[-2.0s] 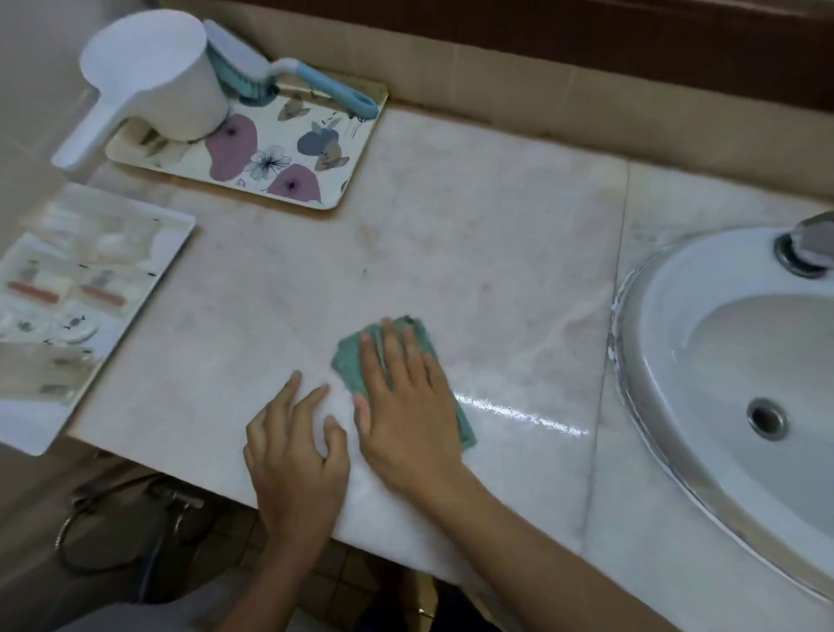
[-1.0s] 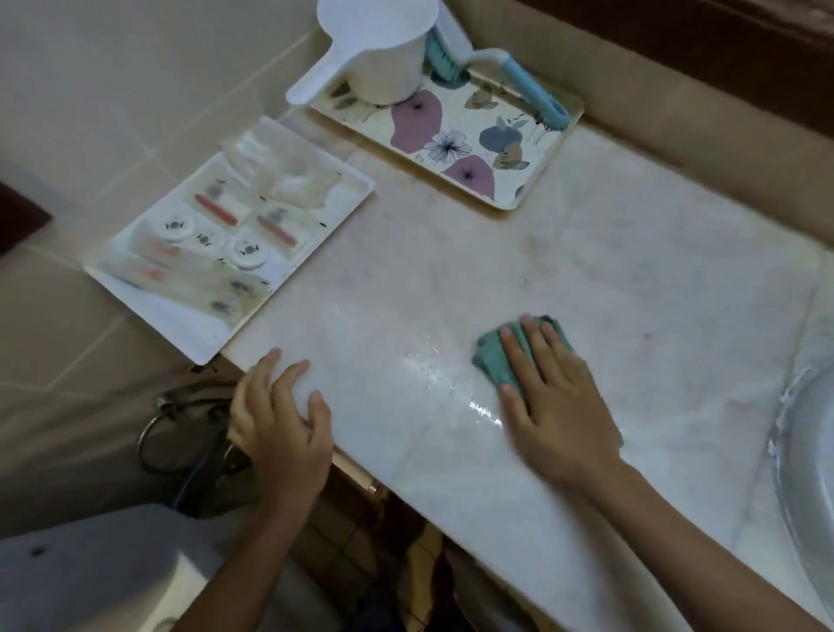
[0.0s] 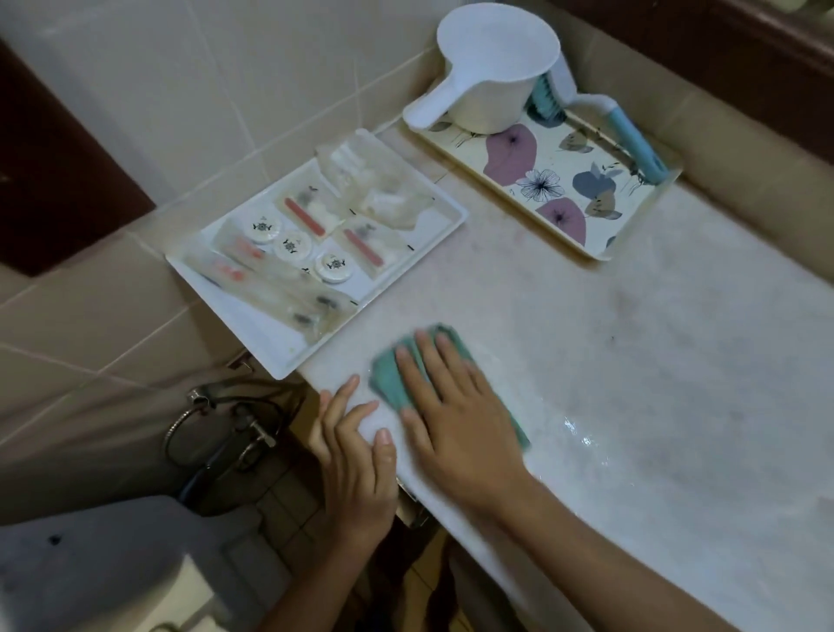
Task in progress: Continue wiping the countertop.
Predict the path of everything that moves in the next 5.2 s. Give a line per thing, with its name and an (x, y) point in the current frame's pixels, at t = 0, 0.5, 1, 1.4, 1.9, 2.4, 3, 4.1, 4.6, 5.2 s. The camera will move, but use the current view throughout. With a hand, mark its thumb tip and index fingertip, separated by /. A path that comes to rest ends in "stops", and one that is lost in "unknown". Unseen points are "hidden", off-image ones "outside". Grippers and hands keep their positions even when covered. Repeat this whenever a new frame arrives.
green cleaning rag: (440, 388) (479, 338) (706, 413) (739, 557) (644, 417) (780, 327) outside outside (788, 391) (711, 439)
left hand: (379, 425)/(372, 404) (375, 425)/(376, 404) (435, 429)/(434, 410) (566, 367)/(589, 359) (593, 343)/(592, 325) (593, 354)/(591, 326) (646, 355)/(658, 329) (672, 361)/(656, 335) (589, 335)/(584, 309) (574, 321)/(577, 304)
right hand: (408, 407)/(408, 348) (440, 334)/(461, 286) (676, 391)/(718, 367) (701, 562)/(729, 505) (603, 415)/(629, 366) (759, 298)/(797, 281) outside outside (759, 391)/(775, 350) (679, 453)/(684, 396)

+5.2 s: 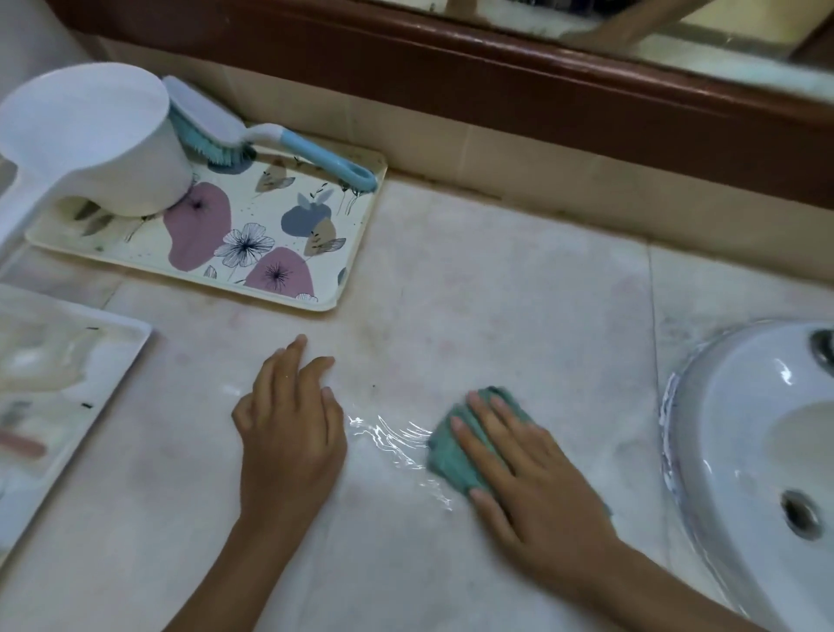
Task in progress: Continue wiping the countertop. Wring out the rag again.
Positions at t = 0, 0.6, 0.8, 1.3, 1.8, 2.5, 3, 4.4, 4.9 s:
green cleaning rag: (495, 453) (428, 537) (567, 465) outside outside outside outside outside (726, 296)
left hand: (320, 394)/(326, 364) (322, 401)/(323, 367) (327, 405)/(324, 369) (343, 456)/(341, 416) outside outside outside (608, 554)/(637, 527) (435, 373)/(413, 330)
right hand: (472, 486)/(458, 417) (384, 574)/(386, 487) (537, 476)/(552, 410) outside/(554, 598) unknown

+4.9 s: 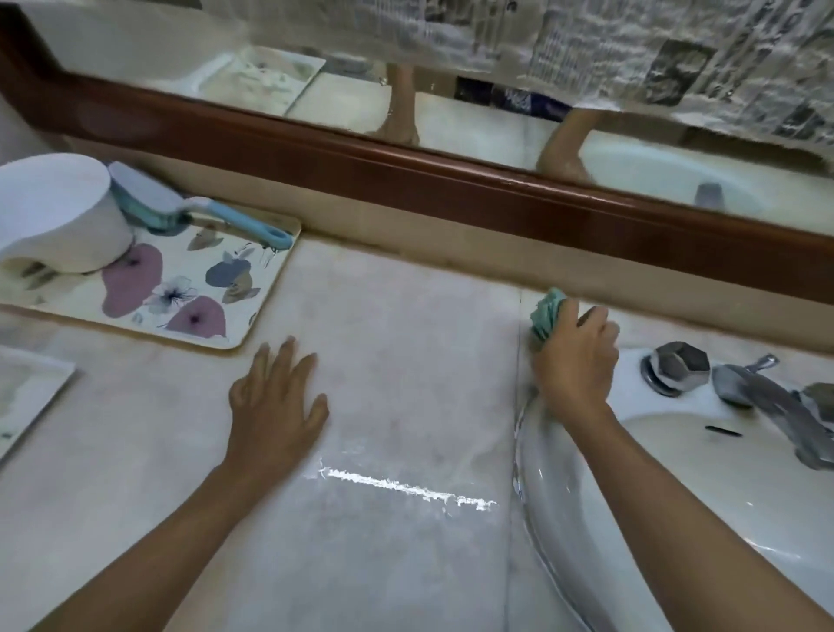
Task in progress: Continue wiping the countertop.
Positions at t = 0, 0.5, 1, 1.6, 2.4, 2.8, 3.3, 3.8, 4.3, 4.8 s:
green cleaning rag: (555, 328) (532, 333) (463, 455) (416, 474) (472, 449) (403, 499) (294, 412) (410, 303) (240, 501) (121, 610)
left hand: (322, 398)/(310, 363) (318, 401)/(309, 366) (318, 397)/(307, 363) (319, 398)/(310, 363) (320, 397)/(312, 364) (202, 464)/(211, 441) (142, 494)/(142, 458) (145, 495)/(142, 459) (58, 520)/(80, 500) outside
right hand: (557, 344)/(566, 315) (505, 322)/(523, 295) (433, 469)/(450, 426) (395, 509)/(394, 453) (447, 439)/(465, 396) (378, 526)/(375, 463) (265, 431)/(275, 382) (383, 300)/(406, 276) (223, 547)/(212, 487) outside/(76, 603)

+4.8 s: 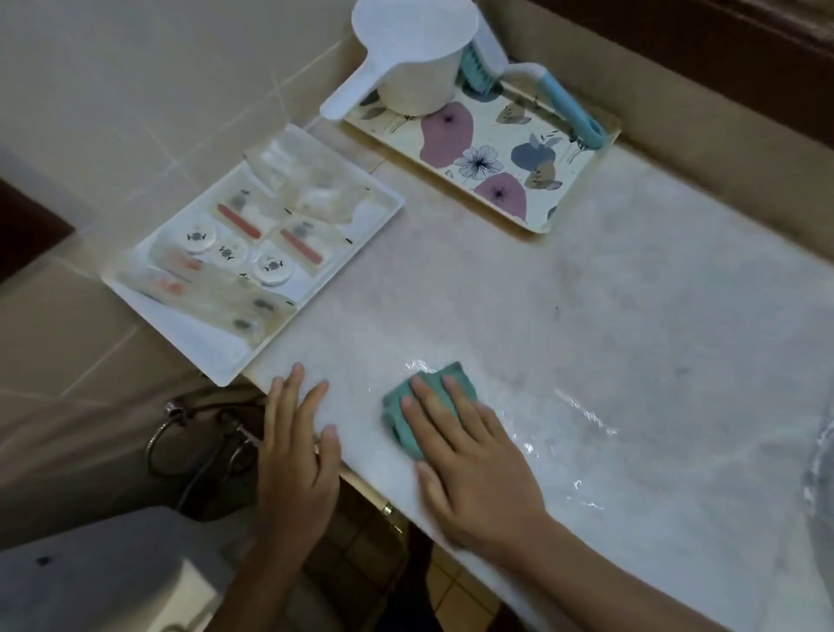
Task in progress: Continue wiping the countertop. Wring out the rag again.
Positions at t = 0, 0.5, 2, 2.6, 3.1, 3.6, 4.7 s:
green cleaning rag: (437, 420) (527, 494) outside outside outside outside outside
left hand: (326, 421)/(324, 378) (402, 401)/(402, 367) outside/(796, 610) outside outside outside outside
right hand: (416, 464)/(404, 397) (504, 543)/(498, 470) outside outside outside outside outside

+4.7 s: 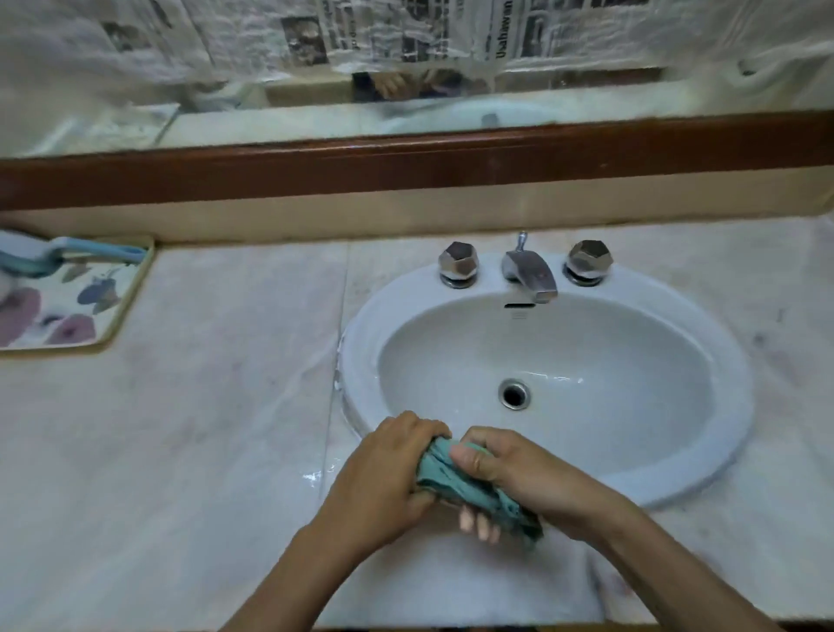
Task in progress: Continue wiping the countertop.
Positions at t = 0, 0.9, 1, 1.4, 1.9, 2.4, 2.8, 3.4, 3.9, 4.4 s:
green cleaning rag: (472, 485) (260, 464) (250, 457) (279, 339) (247, 492) (224, 385) (275, 437) (347, 498) (319, 484) (220, 498)
left hand: (438, 487)/(450, 444) (131, 495)/(138, 471) (122, 484)/(134, 459) (128, 465)/(126, 438) (123, 465)/(125, 437) (124, 467)/(123, 436) (130, 464)/(123, 436) (129, 466)/(123, 437) (133, 469)/(125, 438) (113, 478)/(128, 448)
right hand: (445, 450)/(458, 473) (249, 511)/(246, 459) (244, 500)/(236, 455) (267, 356)/(270, 328) (236, 534)/(230, 489) (205, 406)/(216, 367) (264, 466)/(266, 419) (337, 531)/(340, 473) (314, 522)/(306, 469) (229, 537)/(206, 493)

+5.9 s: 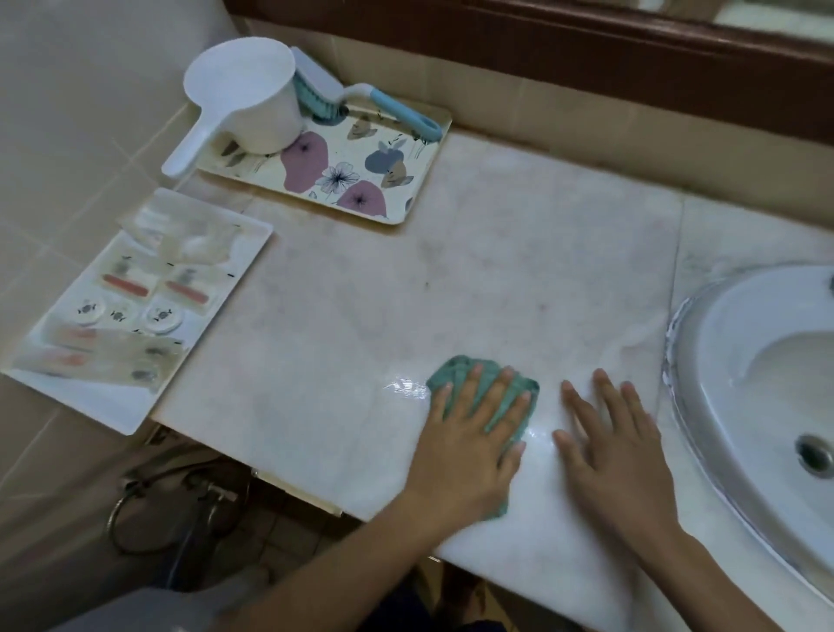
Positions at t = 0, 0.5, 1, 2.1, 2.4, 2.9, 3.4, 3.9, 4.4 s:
green cleaning rag: (480, 420) (396, 431) (469, 234) (613, 346) (584, 297) (532, 376) (473, 239) (359, 269) (303, 389)
left hand: (522, 450)/(530, 396) (445, 455)/(440, 399) (504, 245)/(506, 210) (652, 367)/(653, 323) (590, 310)/(610, 287) (557, 418)/(575, 373) (506, 246)/(506, 216) (384, 277)/(389, 246) (345, 386)/(323, 342)
right hand: (565, 431)/(570, 382) (561, 429)/(567, 383) (562, 436)/(565, 378) (727, 483)/(751, 458) (690, 414)/(715, 389) (627, 392)/(638, 351) (566, 392)/(580, 359) (487, 399)/(505, 369) (520, 442)/(530, 406)

